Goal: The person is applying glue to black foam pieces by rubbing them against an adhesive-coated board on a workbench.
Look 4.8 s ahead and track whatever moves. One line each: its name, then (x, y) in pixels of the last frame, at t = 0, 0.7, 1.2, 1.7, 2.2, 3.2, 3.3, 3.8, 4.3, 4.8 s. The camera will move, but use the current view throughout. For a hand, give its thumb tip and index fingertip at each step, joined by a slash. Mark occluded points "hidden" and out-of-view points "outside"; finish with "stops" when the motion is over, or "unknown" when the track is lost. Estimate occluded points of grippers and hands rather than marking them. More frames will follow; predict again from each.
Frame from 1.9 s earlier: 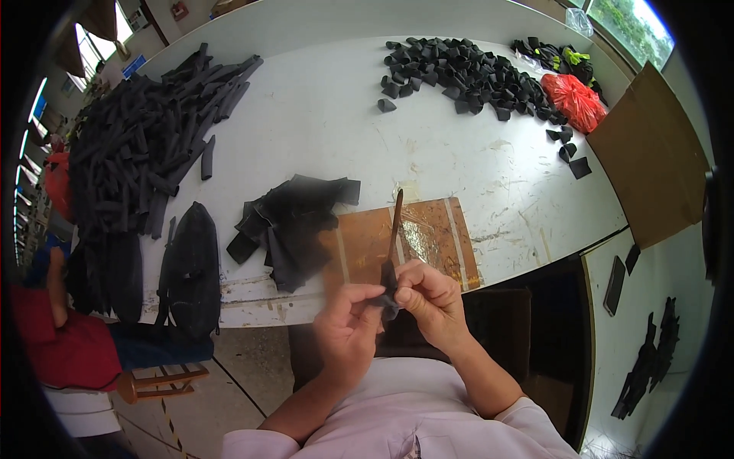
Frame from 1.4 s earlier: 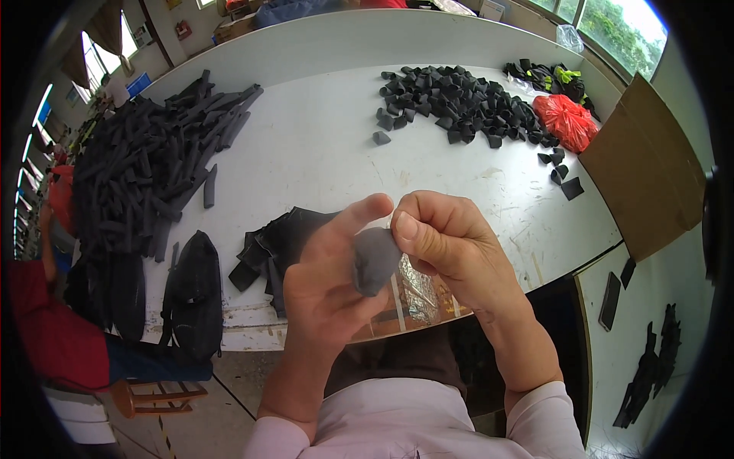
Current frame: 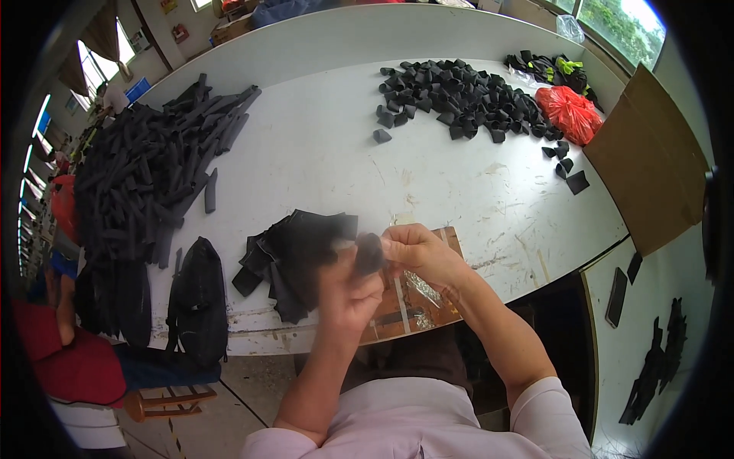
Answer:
black fabric sleeve piece: (368, 255) (386, 258) (403, 261) (400, 253) (402, 259) (390, 214) (420, 193) (496, 349) hidden hidden
black fabric sleeve piece: hidden hidden hidden hidden hidden hidden hidden hidden (342, 228) (338, 323)
left hand: (353, 253)/(364, 242) (380, 267)/(377, 265) (415, 269)/(409, 264) (408, 261)/(404, 254) (413, 252)/(405, 253) (335, 233)/(340, 226) (330, 229)/(331, 220) (353, 232)/(350, 231) (340, 237)/(342, 231) (309, 317)/(315, 306)
right hand: (380, 243)/(388, 263) (394, 278)/(400, 266) (394, 277)/(395, 276) (390, 277)/(393, 280) (385, 283)/(390, 282) (389, 258)/(400, 263) (399, 252)/(408, 262) (484, 361)/(483, 377) (427, 349)/(431, 345) (336, 314)/(342, 300)

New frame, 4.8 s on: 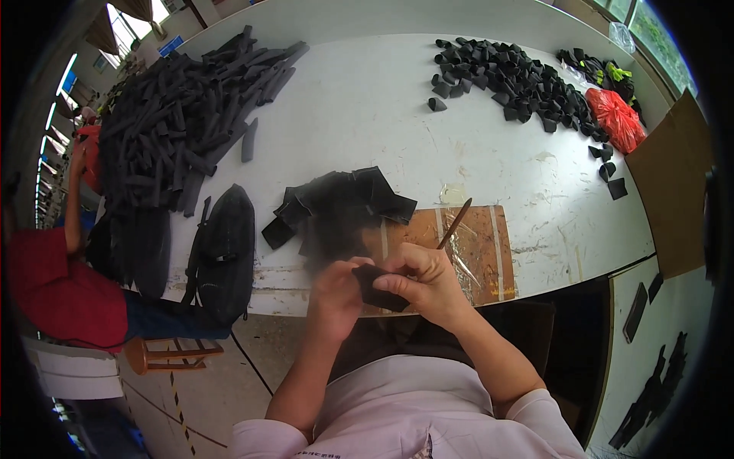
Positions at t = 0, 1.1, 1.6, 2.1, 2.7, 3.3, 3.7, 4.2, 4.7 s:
black fabric sleeve piece: (380, 288) (412, 269) (394, 276) (416, 280) (431, 316) (443, 284) (459, 250) (422, 220) (442, 239)
left hand: (348, 278)/(357, 267) (397, 295)/(394, 290) (391, 295)/(392, 275) (405, 292)/(409, 273) (411, 321)/(441, 270) (443, 309)/(447, 260) (443, 244)/(445, 226) (404, 205)/(417, 193) (430, 234)/(425, 202)
right hand: (379, 279)/(388, 263) (394, 305)/(403, 289) (408, 287)/(411, 287) (429, 280)/(427, 286) (435, 289)/(436, 288) (461, 273)/(458, 281) (475, 231)/(477, 238) (445, 200)/(439, 226) (443, 220)/(442, 236)

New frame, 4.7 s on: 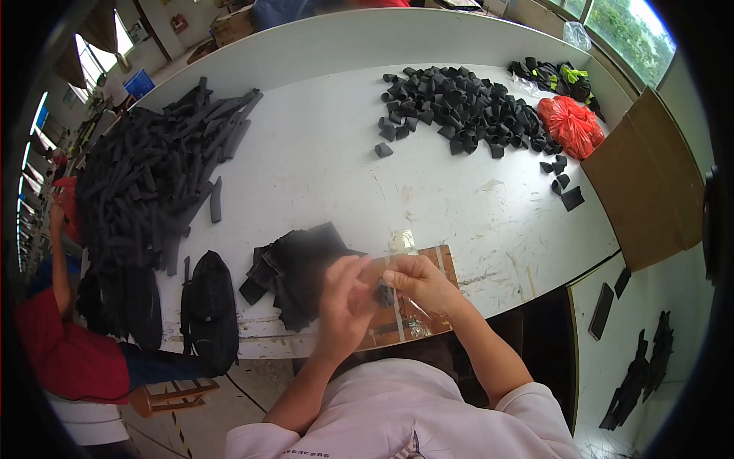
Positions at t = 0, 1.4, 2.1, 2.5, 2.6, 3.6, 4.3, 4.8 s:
black fabric sleeve piece: (384, 294) (396, 298) (400, 297) (371, 291) (374, 297) (420, 255) (478, 361) hidden
black fabric sleeve piece: hidden hidden hidden hidden hidden hidden (318, 238) (330, 295)
left hand: (373, 292)/(366, 266) (390, 296)/(398, 290) (409, 299)/(406, 295) (337, 285)/(350, 284) (335, 287)/(347, 288) (352, 260)/(343, 243) (332, 262)/(332, 261) (318, 308)/(321, 303)
right hand: (384, 277)/(387, 287) (387, 308)/(386, 296) (387, 311)/(390, 304) (387, 308)/(401, 300) (382, 309)/(398, 302) (401, 296)/(408, 290) (472, 356)/(474, 361) (344, 324)/(352, 296)

